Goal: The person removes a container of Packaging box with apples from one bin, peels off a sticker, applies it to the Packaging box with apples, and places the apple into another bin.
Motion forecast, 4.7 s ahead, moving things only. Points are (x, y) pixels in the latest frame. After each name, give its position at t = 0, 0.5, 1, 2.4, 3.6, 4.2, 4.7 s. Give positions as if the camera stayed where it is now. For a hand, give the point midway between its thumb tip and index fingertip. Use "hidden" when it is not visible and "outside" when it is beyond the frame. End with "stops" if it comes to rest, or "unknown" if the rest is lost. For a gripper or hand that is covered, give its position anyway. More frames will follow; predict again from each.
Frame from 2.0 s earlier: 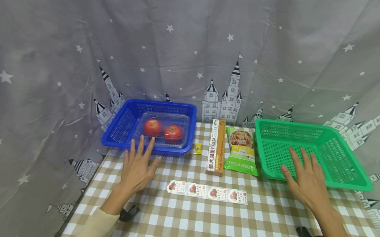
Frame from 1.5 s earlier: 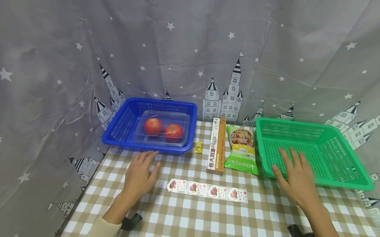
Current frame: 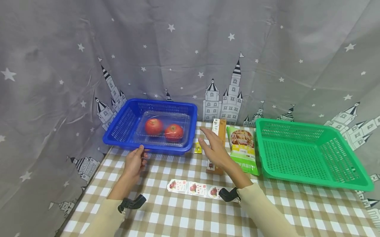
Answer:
clear plastic box with two apples: (163, 129) (163, 129) (163, 129) (158, 129) (155, 128) (154, 124) (156, 124)
right hand: (193, 132) (176, 118) (172, 114) (168, 125) (167, 127) (168, 123) (175, 123)

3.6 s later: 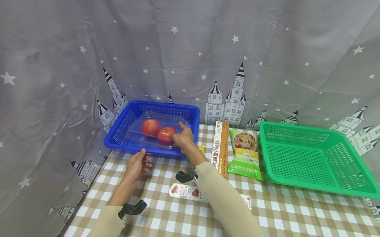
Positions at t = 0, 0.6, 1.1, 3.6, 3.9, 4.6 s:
clear plastic box with two apples: (157, 131) (156, 126) (158, 127) hidden (209, 220) (209, 220)
backing strip of fruit stickers: (202, 195) (202, 195) (202, 195) (202, 195) (202, 195) (213, 192)
left hand: (141, 152) (141, 151) (141, 151) (142, 152) (161, 168) (171, 186)
right hand: (169, 130) (170, 126) (177, 127) unknown

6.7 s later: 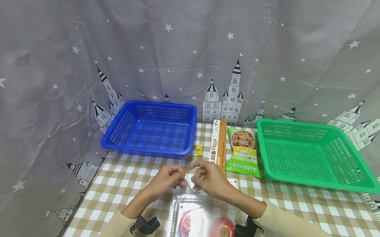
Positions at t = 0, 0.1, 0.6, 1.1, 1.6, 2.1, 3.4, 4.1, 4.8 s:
white fruit label sticker: (190, 179) (191, 179) (201, 175) (212, 182) (218, 195) (223, 193) (219, 226) stops
backing strip of fruit stickers: (232, 183) (232, 183) (205, 187) (200, 184) (209, 184) stops
left hand: (178, 176) (177, 176) (167, 175) (163, 176) (160, 173) (168, 199) (169, 215) stops
right hand: (184, 174) (186, 175) (200, 173) (213, 182) (217, 191) (226, 193) (210, 216) stops

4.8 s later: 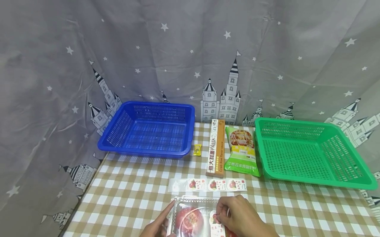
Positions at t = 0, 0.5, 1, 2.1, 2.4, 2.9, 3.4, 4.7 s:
clear plastic box with two apples: (207, 221) (207, 221) (207, 221) (207, 221) (207, 221) (208, 220) (214, 217) (267, 148)
white fruit label sticker: (217, 224) (216, 225) (217, 224) (218, 224) (218, 224) (218, 223) (224, 218) (274, 137)
left hand: (169, 216) (169, 215) (169, 216) (168, 219) (168, 217) (168, 216) (176, 207) (226, 134)
right hand: (211, 216) (209, 217) (208, 224) (253, 192) (275, 181) (285, 177) stops

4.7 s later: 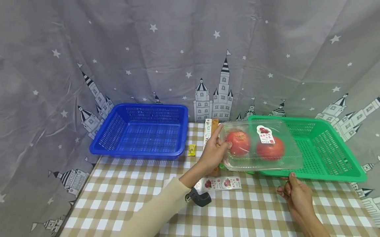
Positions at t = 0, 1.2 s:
clear plastic box with two apples: (259, 145) (293, 149)
white fruit label sticker: (265, 134) (303, 142)
left hand: (219, 133) (264, 134)

